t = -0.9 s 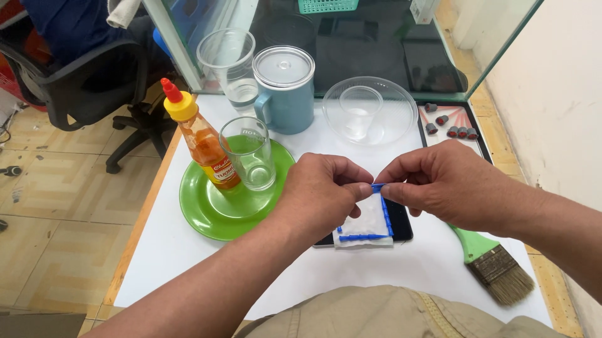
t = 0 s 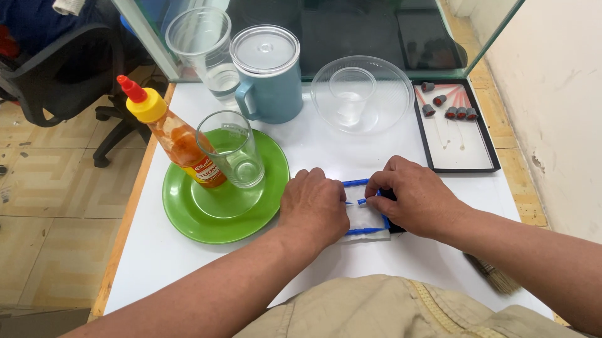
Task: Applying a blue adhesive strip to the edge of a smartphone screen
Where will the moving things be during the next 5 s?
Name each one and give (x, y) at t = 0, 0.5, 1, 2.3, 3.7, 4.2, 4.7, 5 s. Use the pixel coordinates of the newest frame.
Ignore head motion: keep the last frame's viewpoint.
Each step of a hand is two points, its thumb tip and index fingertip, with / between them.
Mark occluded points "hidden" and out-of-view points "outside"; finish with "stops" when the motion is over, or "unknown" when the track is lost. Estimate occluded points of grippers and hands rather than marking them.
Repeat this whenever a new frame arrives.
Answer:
left hand: (338, 206)/(337, 206) (340, 199)/(343, 198) (340, 203)/(337, 204) (340, 209)/(333, 204) (343, 200)/(337, 196) (300, 208)/(302, 199) (312, 216)/(304, 210) (325, 212)/(313, 207)
right hand: (373, 197)/(371, 194) (369, 195)/(370, 192) (371, 200)/(370, 199) (371, 201)/(368, 197) (380, 191)/(376, 188) (407, 189)/(398, 183) (410, 212)/(403, 191) (407, 213)/(401, 192)

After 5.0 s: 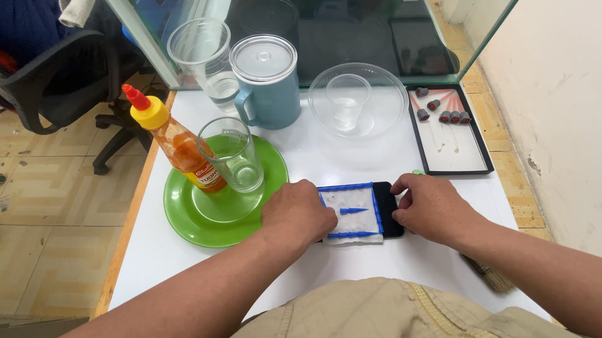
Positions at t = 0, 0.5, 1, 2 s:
left hand: (322, 213)/(310, 209) (322, 214)/(311, 208) (323, 217)/(311, 212) (344, 209)/(342, 204)

